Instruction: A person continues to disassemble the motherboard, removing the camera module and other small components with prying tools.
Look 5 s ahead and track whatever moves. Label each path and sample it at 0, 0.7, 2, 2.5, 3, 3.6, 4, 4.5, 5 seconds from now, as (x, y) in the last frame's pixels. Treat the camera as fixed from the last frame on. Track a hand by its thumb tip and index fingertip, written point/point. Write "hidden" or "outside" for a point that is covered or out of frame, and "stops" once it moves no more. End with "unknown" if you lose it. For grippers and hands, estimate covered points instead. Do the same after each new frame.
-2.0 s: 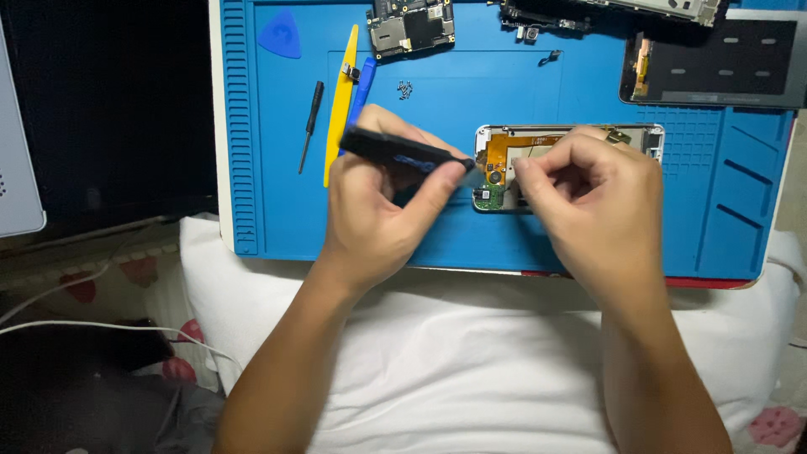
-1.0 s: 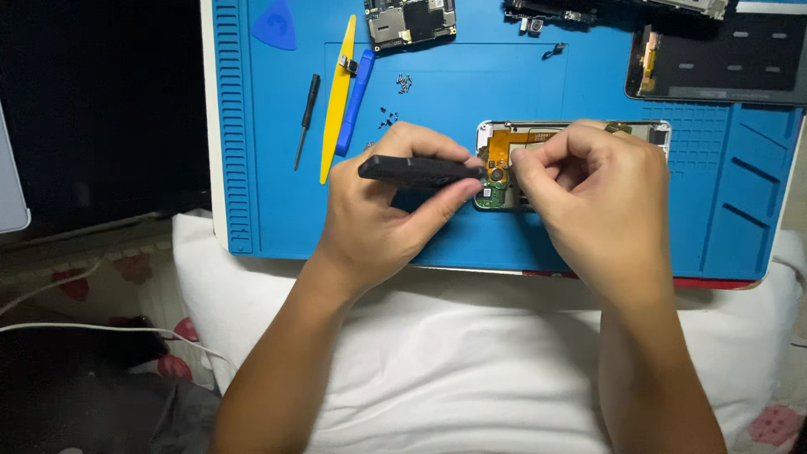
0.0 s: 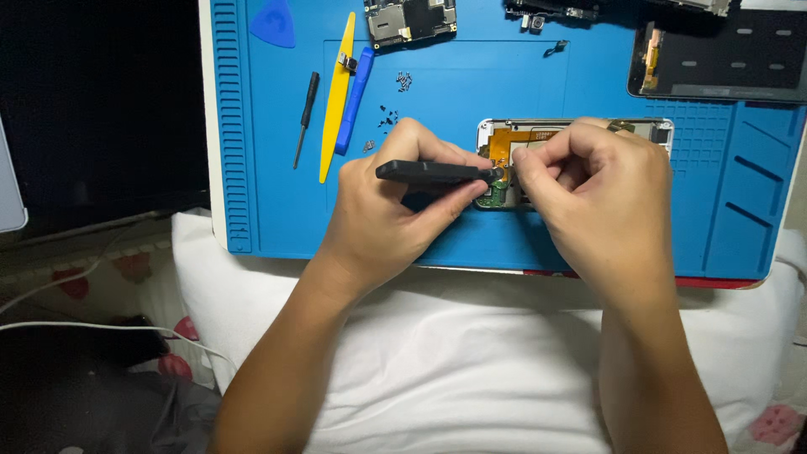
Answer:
black-handled iFixit pry tool: (435, 173) (437, 178) (421, 166) (432, 181) (466, 255) (479, 252) (479, 244) (478, 244) (469, 243)
left hand: (486, 188)/(460, 168) (483, 189)/(463, 171) (476, 174)/(453, 161) (485, 190)/(454, 175) (463, 199)/(489, 195) (494, 205)/(494, 189) (483, 189)/(488, 193) (464, 185)/(494, 191) (456, 187)/(494, 186)
right hand: (524, 148)/(528, 178) (524, 149)/(530, 177) (525, 146)/(529, 171) (527, 145)/(529, 171) (526, 150)/(530, 174) (519, 149)/(529, 178) (521, 154)/(531, 179) (521, 159)/(528, 181) (525, 165)/(524, 183)

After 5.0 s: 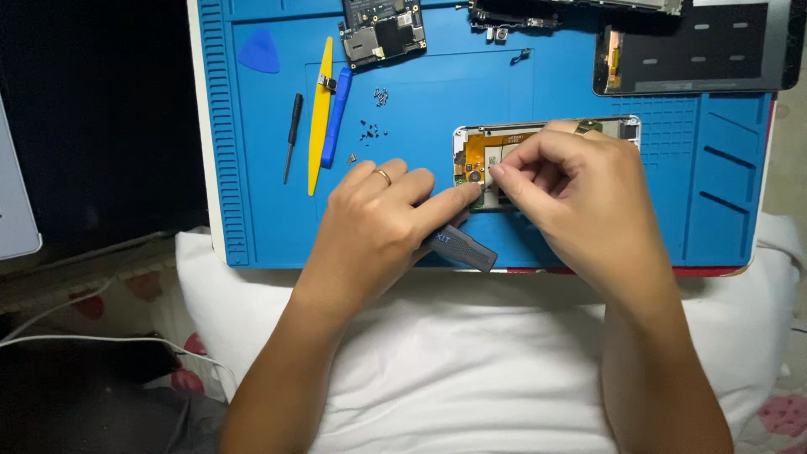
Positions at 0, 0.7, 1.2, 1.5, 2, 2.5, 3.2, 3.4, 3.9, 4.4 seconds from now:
left hand: (437, 190)/(472, 187) (439, 193)/(470, 192) (437, 194)/(472, 191) (443, 194)/(470, 191) (464, 209)/(450, 196) (460, 210)/(460, 189) (438, 197)/(473, 191) (437, 193)/(476, 195) (430, 196)/(472, 187) (440, 219)/(472, 187)
right hand: (500, 165)/(501, 182) (505, 162)/(510, 178) (499, 172)/(504, 185) (499, 168)/(505, 179) (497, 177)/(504, 190) (504, 174)/(507, 188) (502, 167)/(501, 171) (502, 161)/(498, 164) (495, 162)/(491, 163) (500, 179)/(496, 191)

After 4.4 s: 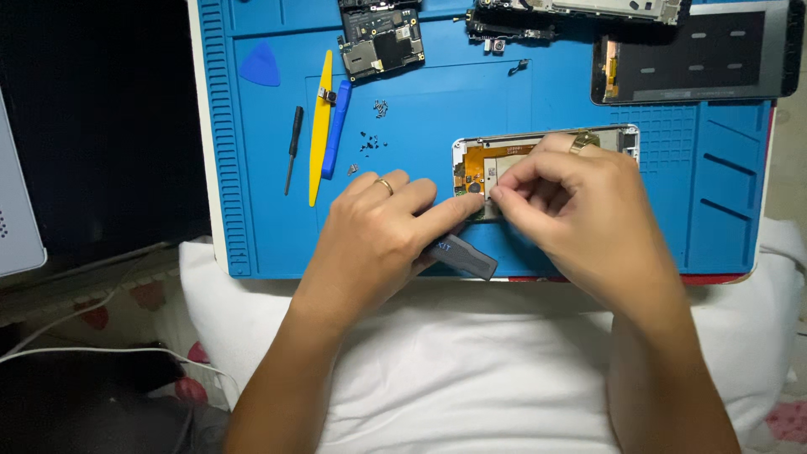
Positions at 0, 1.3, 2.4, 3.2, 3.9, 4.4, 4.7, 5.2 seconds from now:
black-handled iFixit pry tool: (451, 251) (454, 255) (459, 252) (443, 250) (291, 179) (293, 42) outside (486, 242)
orange flex cable: hidden hidden hidden hidden outside outside (426, 29) (531, 156)
left hand: (441, 228)/(473, 197) (443, 209)/(475, 201) (440, 204)/(478, 193) (467, 212)/(460, 195) (323, 130)/(317, 124) (296, 68)/(302, 16) (314, 5)/outside (495, 166)/(495, 161)
right hand: (500, 189)/(497, 200) (497, 169)/(500, 179) (492, 155)/(496, 164) (535, 136)/(514, 135) (539, 139)/(531, 138) (603, 123)/(575, 119) (602, 124)/(576, 123) (554, 218)/(539, 159)

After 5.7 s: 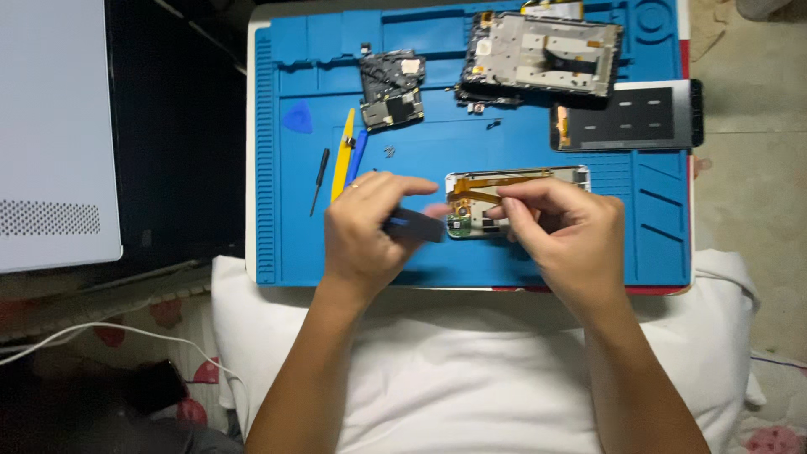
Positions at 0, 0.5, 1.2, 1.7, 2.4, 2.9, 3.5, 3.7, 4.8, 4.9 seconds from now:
black-handled iFixit pry tool: (410, 224) (419, 229) (451, 242) (460, 244) (428, 269) (438, 276) (443, 275) (443, 275) (443, 287) (443, 285)
orange flex cable: (487, 197) (488, 199) (498, 226) (513, 232) (491, 221) stops
left hand: (452, 205)/(437, 191) (445, 200)/(441, 210) (460, 237)/(451, 233) (459, 244)/(460, 236) (445, 240)/(441, 235) (421, 247)/(462, 235) (444, 255)/(469, 231) (450, 255)/(469, 231) (454, 272)/(475, 237) (456, 271)/(470, 232)
right hand: (510, 202)/(497, 191) (521, 195)/(510, 182) (586, 202)/(584, 193) (535, 217)/(532, 190) (502, 223)/(505, 213) (501, 218)/(507, 213) stops

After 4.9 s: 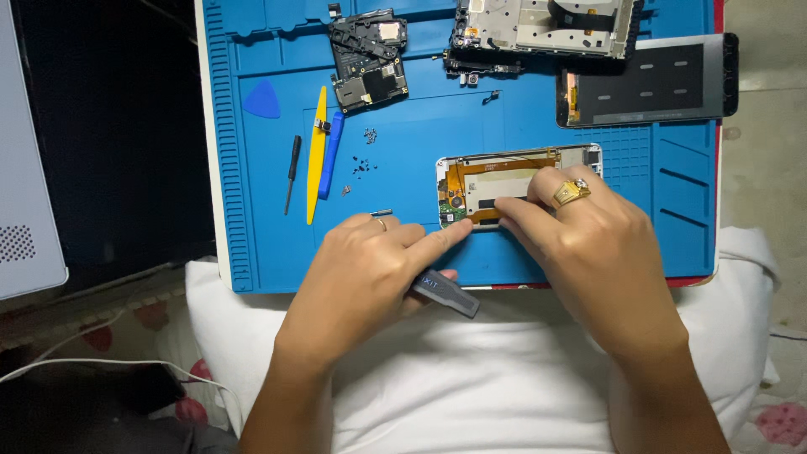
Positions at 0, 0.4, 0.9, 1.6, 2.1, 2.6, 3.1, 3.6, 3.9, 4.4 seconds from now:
black-handled iFixit pry tool: (438, 289) (442, 288) (440, 286) (438, 282) (448, 277) (469, 278) (470, 282) (390, 241) (335, 215) (351, 211)
left hand: (452, 272)/(466, 227) (456, 274)/(463, 223) (455, 270)/(462, 219) (449, 280)/(465, 226) (438, 291)/(462, 224) (448, 303)/(460, 218) (450, 291)/(463, 225) (397, 194)/(405, 172) (339, 166)/(351, 147) (348, 204)/(363, 169)
right hand: (506, 209)/(509, 208) (502, 213)/(507, 208) (501, 211)/(505, 208) (502, 214)/(507, 209) (505, 208)/(509, 210) (502, 205)/(509, 212) (504, 214)/(507, 211) (503, 240)/(502, 154) (486, 234)/(466, 160) (453, 226)/(439, 180)

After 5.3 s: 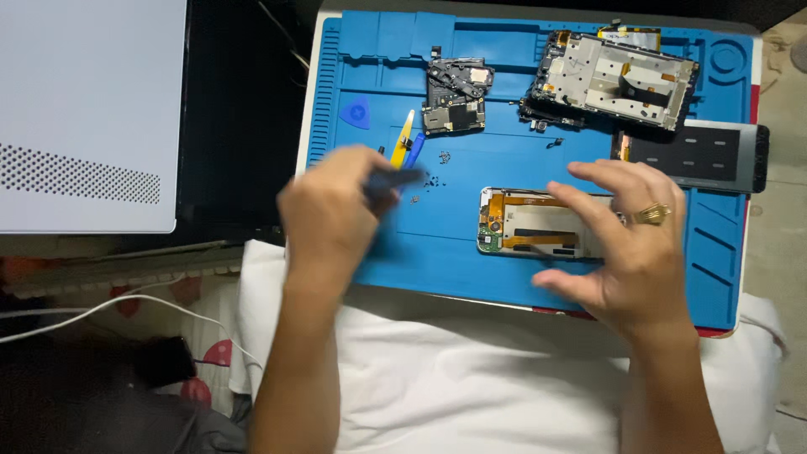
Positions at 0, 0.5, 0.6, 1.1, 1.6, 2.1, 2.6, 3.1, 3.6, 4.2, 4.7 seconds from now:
black-handled iFixit pry tool: (388, 180) (361, 150) (350, 145) (345, 88) (353, 91) (343, 87) (332, 111) stops
black plastic speaker module: (460, 77) (460, 77) (460, 77) (467, 72) (466, 72) (495, 43) (501, 224) (520, 236) (516, 237) (474, 204) (488, 216)
left hand: (392, 186)/(382, 166) (360, 164)/(347, 155) (360, 153)/(332, 139) (334, 125)/(320, 84) (330, 125)/(330, 100) (323, 120)/(331, 102) (488, 246)/(487, 223) (486, 235)/(493, 221) (502, 243)/(512, 218) (465, 186)/(469, 175) (484, 195)/(491, 187)
right hand: (533, 283)/(553, 187) (559, 174)/(549, 153) (532, 140)/(521, 112) (480, 70)/(488, 41) (487, 72)/(488, 38) (508, 60)/(517, 49) (518, 220)/(513, 228) (537, 236)/(543, 234) (532, 232)/(531, 238) (508, 256)/(534, 197) (555, 214)/(542, 185)

